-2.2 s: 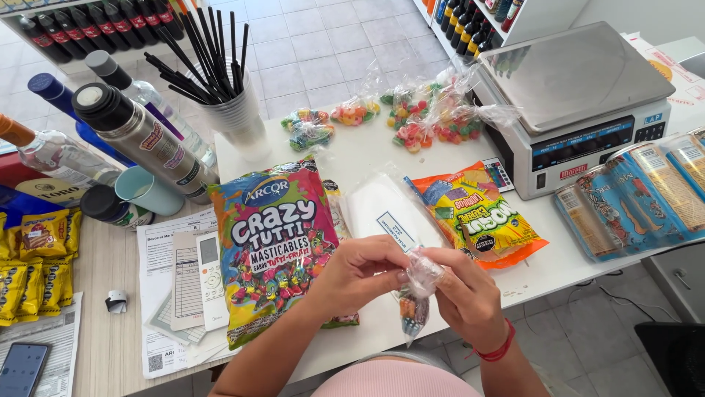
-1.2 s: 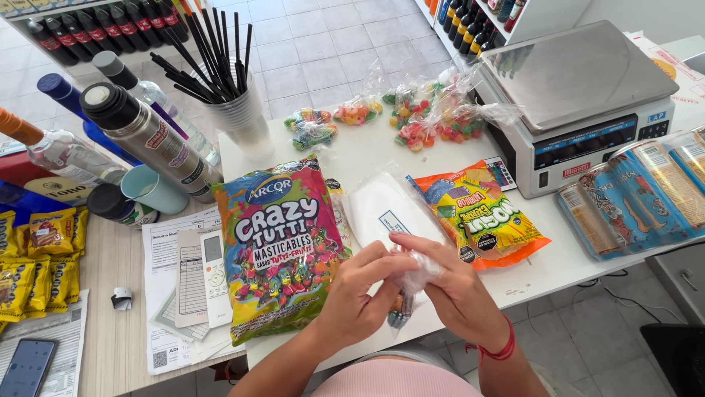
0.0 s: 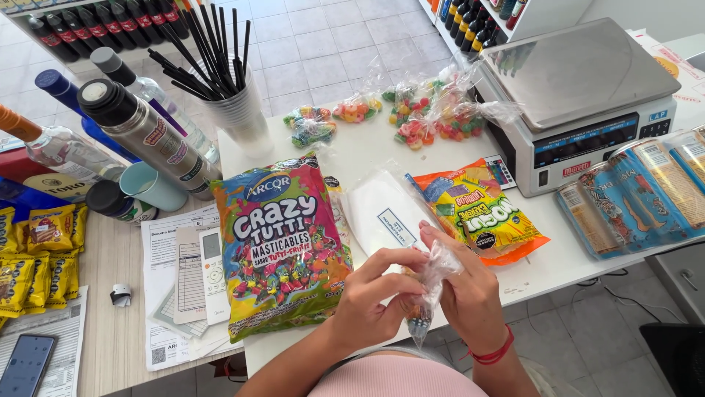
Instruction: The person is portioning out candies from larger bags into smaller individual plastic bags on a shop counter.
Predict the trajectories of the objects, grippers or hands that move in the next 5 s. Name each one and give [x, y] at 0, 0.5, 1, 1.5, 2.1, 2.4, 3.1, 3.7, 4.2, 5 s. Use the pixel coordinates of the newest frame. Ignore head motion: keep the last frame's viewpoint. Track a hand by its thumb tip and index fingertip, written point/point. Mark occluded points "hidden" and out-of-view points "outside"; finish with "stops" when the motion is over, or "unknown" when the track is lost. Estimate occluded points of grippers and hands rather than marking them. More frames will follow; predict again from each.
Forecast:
small clear plastic bag of candies: [423, 307] [427, 311] [402, 325] [409, 339] [413, 324] [411, 283] [433, 279] [420, 287] [426, 291] [411, 278]
left hand: [415, 284]/[422, 292] [424, 298]/[432, 299] [412, 285]/[407, 291] [413, 296]/[416, 292] [393, 302]/[402, 281] [420, 274]/[410, 250] [431, 272]/[413, 274] [421, 267]/[416, 280] [426, 279]/[422, 282] [420, 274]/[414, 263]
right hand: [424, 268]/[421, 248] [422, 266]/[423, 261] [443, 304]/[444, 312] [416, 310]/[406, 304] [426, 276]/[415, 282] [416, 256]/[413, 252] [437, 241]/[435, 242] [417, 250]/[417, 256] [415, 251]/[414, 263] [430, 254]/[439, 217]

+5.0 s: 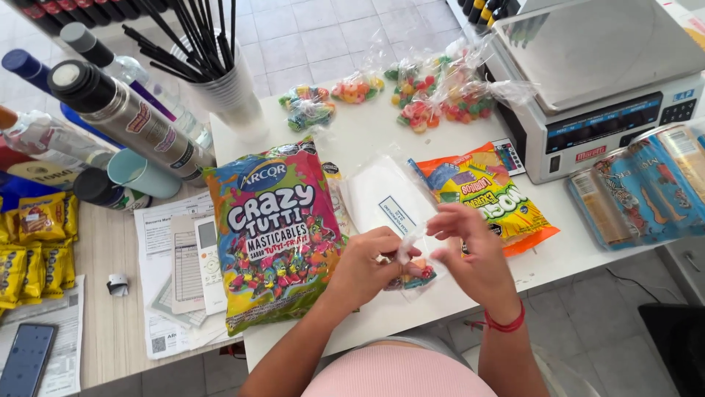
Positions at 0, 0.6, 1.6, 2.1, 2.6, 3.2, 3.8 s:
small clear plastic bag of candies: [411, 271] [406, 258] [409, 251] [406, 256] [408, 249] [408, 251] [408, 243]
left hand: [421, 267]/[415, 256] [401, 237]/[397, 240] [406, 238]/[398, 227] [396, 229]/[399, 225] [385, 227]/[381, 215] [410, 237]/[399, 216] [380, 213]/[385, 206]
right hand: [431, 249]/[442, 209] [426, 234]/[426, 247] [410, 234]/[411, 235] [401, 243]/[407, 242] [421, 229]/[420, 243] [412, 232]/[412, 234] [425, 222]/[420, 228]

